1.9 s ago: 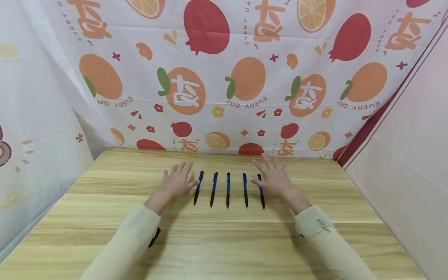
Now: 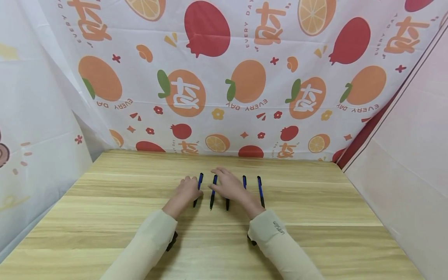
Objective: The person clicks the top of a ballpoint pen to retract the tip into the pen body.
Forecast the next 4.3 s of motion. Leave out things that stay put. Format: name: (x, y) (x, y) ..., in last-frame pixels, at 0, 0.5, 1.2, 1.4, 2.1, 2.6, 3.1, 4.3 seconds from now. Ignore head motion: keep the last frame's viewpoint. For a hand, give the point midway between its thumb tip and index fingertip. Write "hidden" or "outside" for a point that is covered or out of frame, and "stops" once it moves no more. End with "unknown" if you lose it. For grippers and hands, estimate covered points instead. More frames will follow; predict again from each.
blue ballpoint pen: (198, 189) (198, 189) (200, 187) (200, 185) (206, 187) stops
left hand: (185, 188) (186, 189) (188, 189) (189, 187) (194, 188) stops
right hand: (197, 178) (192, 172) (194, 171) (196, 170) (198, 172) (198, 171) (197, 171) (198, 167)

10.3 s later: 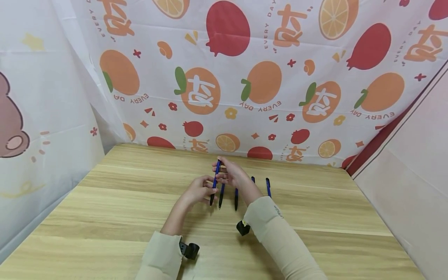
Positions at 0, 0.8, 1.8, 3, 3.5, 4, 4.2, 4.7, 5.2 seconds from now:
blue ballpoint pen: (215, 183) (207, 180) (193, 184) (192, 186) (201, 184) stops
left hand: (204, 186) (201, 185) (191, 191) (186, 196) (186, 194) (195, 189) (201, 190) (210, 194) (210, 195)
right hand: (204, 161) (202, 161) (193, 173) (193, 176) (196, 175) (211, 171) (215, 172) stops

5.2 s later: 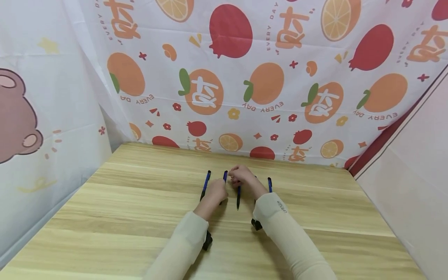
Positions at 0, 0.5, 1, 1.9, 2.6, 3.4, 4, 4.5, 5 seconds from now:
left hand: (213, 194) (212, 188) (215, 187) stops
right hand: (217, 174) (217, 165) (217, 166) (216, 163) stops

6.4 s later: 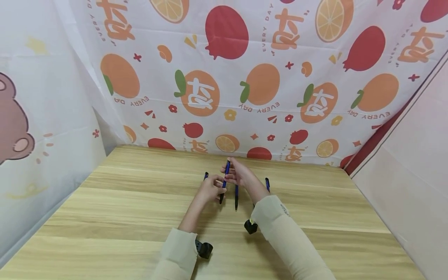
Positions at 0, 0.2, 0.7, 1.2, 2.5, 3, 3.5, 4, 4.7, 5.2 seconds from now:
blue ballpoint pen: (225, 182) (225, 182) (226, 182) (224, 184) (217, 190) (218, 190) (219, 191) (222, 187) stops
left hand: (214, 186) (214, 187) (215, 188) (214, 189) (207, 203) (207, 202) (207, 202) (208, 194) (225, 193) (226, 197)
right hand: (213, 163) (214, 163) (215, 162) (212, 169) (207, 182) (209, 183) (210, 183) (217, 175) (230, 178) (231, 181)

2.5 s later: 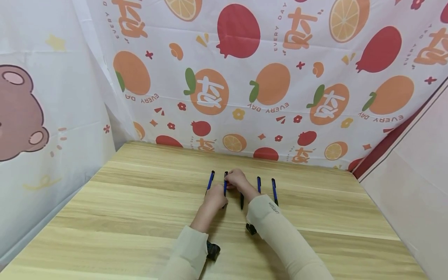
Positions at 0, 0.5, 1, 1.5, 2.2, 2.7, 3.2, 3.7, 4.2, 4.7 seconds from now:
blue ballpoint pen: (242, 198) (242, 198) (242, 198) (242, 198) (242, 198) (242, 198) (250, 189) (250, 189) (254, 189) (256, 187)
left hand: (214, 202) (213, 200) (213, 200) (214, 192) (231, 192) (232, 196) (233, 196) (232, 194) (237, 193) (238, 192)
right hand: (214, 180) (216, 182) (216, 182) (224, 174) (237, 177) (237, 181) (236, 175) (234, 173) (235, 171) (237, 170)

